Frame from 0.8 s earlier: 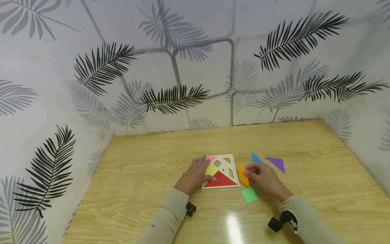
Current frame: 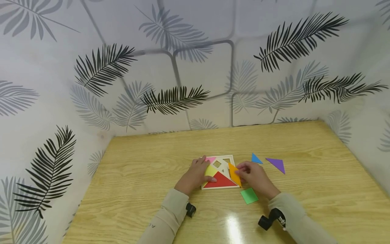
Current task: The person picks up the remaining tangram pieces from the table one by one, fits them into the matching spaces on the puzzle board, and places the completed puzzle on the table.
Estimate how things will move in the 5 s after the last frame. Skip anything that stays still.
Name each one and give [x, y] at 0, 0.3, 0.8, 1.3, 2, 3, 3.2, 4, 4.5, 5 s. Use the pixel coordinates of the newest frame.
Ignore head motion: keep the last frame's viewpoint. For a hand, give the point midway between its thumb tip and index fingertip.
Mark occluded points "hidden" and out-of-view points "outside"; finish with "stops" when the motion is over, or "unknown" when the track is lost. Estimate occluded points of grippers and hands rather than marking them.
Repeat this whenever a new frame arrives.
right hand: [233, 167] [232, 166] [230, 165] [230, 166] [230, 167] [230, 169] [230, 168] [235, 179] [243, 188] [244, 190]

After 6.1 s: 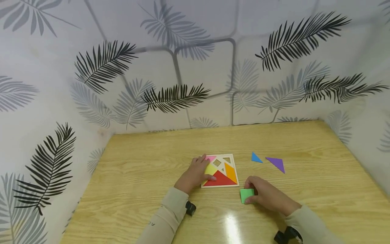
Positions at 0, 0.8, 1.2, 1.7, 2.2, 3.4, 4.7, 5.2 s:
green square tangram piece: [247, 196] [246, 180] [244, 178] [237, 173] [232, 170] [223, 166] [217, 162] [217, 162]
right hand: [242, 190] [245, 175] [243, 172] [236, 168] [233, 167] [226, 162] [218, 158] [218, 158]

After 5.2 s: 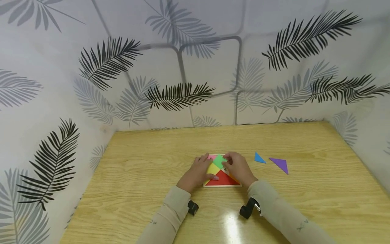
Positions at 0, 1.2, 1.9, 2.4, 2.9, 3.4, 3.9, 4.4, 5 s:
right hand: [221, 157] [221, 160] [221, 160] [222, 159] [224, 161] [242, 156] [255, 154] [252, 154] [251, 154]

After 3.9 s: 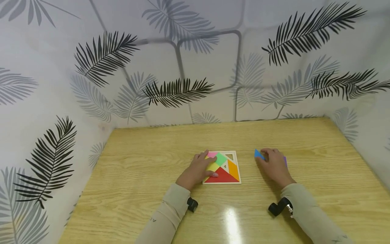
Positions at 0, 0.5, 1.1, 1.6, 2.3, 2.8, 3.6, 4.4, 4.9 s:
small blue triangle tangram piece: [259, 155] [257, 155] [256, 154] [253, 156] [245, 160] [235, 164] [227, 165] stops
right hand: [255, 151] [251, 151] [251, 151] [247, 153] [241, 155] [234, 159] [226, 160] stops

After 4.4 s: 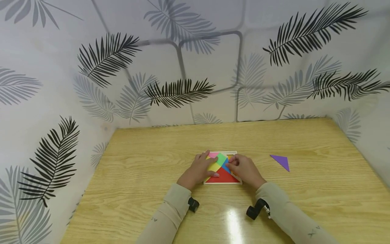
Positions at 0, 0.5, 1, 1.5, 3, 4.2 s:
right hand: [226, 161] [227, 163] [227, 165] [227, 158] [235, 163] [279, 156]

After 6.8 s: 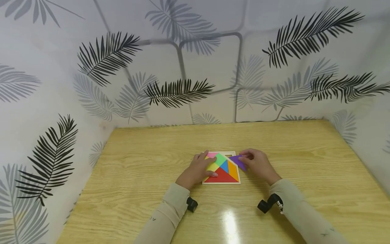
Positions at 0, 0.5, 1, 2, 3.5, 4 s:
purple triangle tangram piece: [239, 161] [233, 160] [231, 157] stops
right hand: [237, 154] [232, 153] [231, 150] [229, 150] [228, 155] [224, 162]

